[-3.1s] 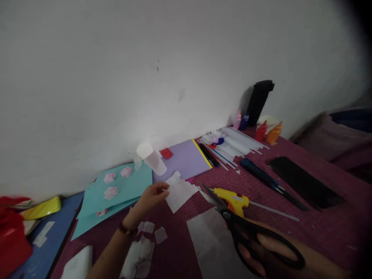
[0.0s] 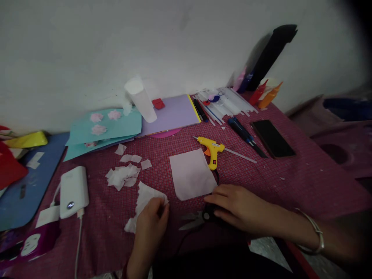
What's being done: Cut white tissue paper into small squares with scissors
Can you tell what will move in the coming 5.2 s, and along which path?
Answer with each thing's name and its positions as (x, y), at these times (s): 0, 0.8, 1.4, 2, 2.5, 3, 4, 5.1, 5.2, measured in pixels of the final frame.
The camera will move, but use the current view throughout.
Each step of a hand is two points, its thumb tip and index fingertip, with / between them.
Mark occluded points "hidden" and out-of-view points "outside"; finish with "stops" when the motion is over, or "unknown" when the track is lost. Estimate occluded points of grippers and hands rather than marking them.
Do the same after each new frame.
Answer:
black-handled scissors: (206, 215) (206, 215) (206, 215) (206, 215) (206, 215) (206, 215) (211, 216) (195, 239) (204, 239)
ragged white tissue sheet: (145, 203) (158, 194) (153, 186) (151, 188) (156, 189) (155, 192) (127, 241) (133, 224) (133, 225)
left hand: (167, 205)/(165, 211) (137, 212)/(138, 221) (112, 208)/(112, 208) (145, 199)/(146, 192) (139, 210)/(141, 205) (122, 234)/(124, 211) (94, 241)/(83, 229) (148, 233)/(144, 233) (154, 236)/(143, 232)
right hand: (217, 213)/(203, 205) (144, 195)/(150, 193) (149, 170)/(156, 169) (140, 189)/(146, 187) (145, 183)/(157, 181) (145, 191)/(148, 188) (239, 218)/(217, 209) (213, 243)/(199, 227) (217, 264)/(197, 237)

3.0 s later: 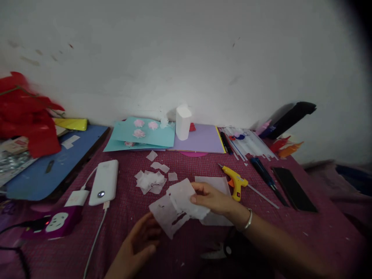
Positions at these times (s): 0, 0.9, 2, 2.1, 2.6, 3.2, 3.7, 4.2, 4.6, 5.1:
black-handled scissors: (227, 250) (228, 251) (216, 272) (228, 274) (203, 256) (198, 249) (195, 246) (181, 242) (183, 240) (178, 236)
ragged white tissue sheet: (176, 206) (150, 248) (153, 233) (153, 234) (151, 234) (152, 235) (150, 236) (148, 236) stops
left hand: (151, 239)/(149, 215) (125, 236)/(114, 221) (167, 248)/(165, 246) (172, 254)/(164, 245) (166, 254)/(168, 255) (169, 251)/(171, 252) (166, 256)/(170, 258) (166, 257)/(172, 258) (167, 257)/(172, 257) (167, 260)/(173, 261)
right hand: (190, 201)/(185, 199) (261, 263)/(238, 245) outside/(224, 258) outside/(223, 269) outside/(202, 261) (204, 276)/(196, 256) (200, 269)/(194, 256) (184, 262)/(183, 250) (183, 262)/(184, 252) (174, 251)/(177, 245)

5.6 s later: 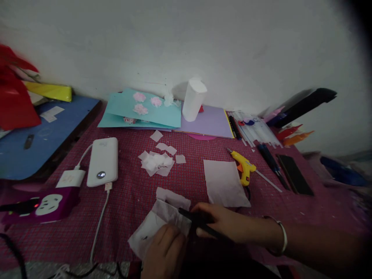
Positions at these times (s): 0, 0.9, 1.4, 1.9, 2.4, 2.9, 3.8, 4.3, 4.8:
black-handled scissors: (192, 217) (203, 214) (204, 227) (223, 197) (209, 194) (199, 190) (193, 182) (204, 174) (198, 172)
ragged white tissue sheet: (159, 222) (165, 217) (169, 214) stops
white tissue strip: hidden hidden (177, 177) (165, 164) (153, 176) (150, 174) (156, 179) (155, 160) (165, 160)
right hand: (196, 235)/(191, 223) (217, 238)/(204, 219) (230, 243)/(213, 228) (254, 213)/(224, 215) (237, 208)/(212, 220) (217, 197)/(200, 210) (205, 204)/(189, 196) (220, 186)/(204, 198) unknown

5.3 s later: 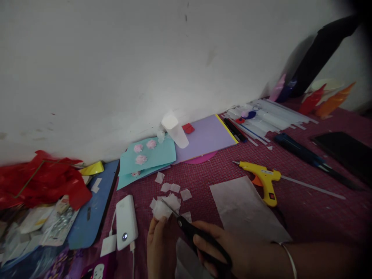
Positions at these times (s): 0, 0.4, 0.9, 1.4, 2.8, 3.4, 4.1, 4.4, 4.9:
black-handled scissors: (182, 222) (184, 212) (181, 227) (234, 265) outside (232, 274) (223, 267) (215, 265) (218, 267)
ragged white tissue sheet: (188, 263) (188, 263) (188, 263) outside (184, 261) (189, 256) (194, 259) (201, 269) outside
left hand: (166, 217)/(165, 211) (162, 207)/(160, 202) (170, 213)/(167, 193) (170, 260)/(164, 242) (181, 265)/(174, 253) (189, 258)/(184, 249) (194, 256)/(190, 250) (199, 262)/(195, 255) outside/(201, 266)
right hand: (192, 237)/(188, 243) (202, 215)/(198, 238) (205, 227)/(191, 253) outside/(237, 266) outside outside outside/(223, 276) outside/(219, 276) outside/(221, 278)

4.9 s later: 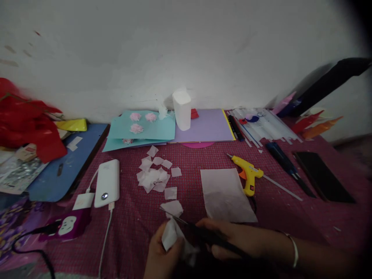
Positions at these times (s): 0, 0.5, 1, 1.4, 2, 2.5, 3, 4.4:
black-handled scissors: (196, 230) (203, 243) (225, 224) (209, 231) (192, 226) (171, 219) (174, 219) (176, 204)
ragged white tissue sheet: (177, 240) (185, 245) stops
white tissue strip: (172, 208) (172, 208) (170, 186) (158, 205) (155, 210) (154, 208) (156, 210) (160, 206)
left hand: (185, 238)/(180, 229) (166, 210)/(166, 208) (163, 187)/(164, 189) (156, 213)/(151, 218) (157, 224)/(148, 199) (155, 217)/(146, 199) (154, 220)/(139, 200) (157, 226)/(161, 217)
right hand: (212, 261)/(196, 240) outside/(207, 248) (259, 261)/(226, 235) (237, 264)/(214, 242) (210, 241)/(207, 240) (181, 227)/(188, 228) (181, 231)/(184, 231) (182, 212)/(188, 211)

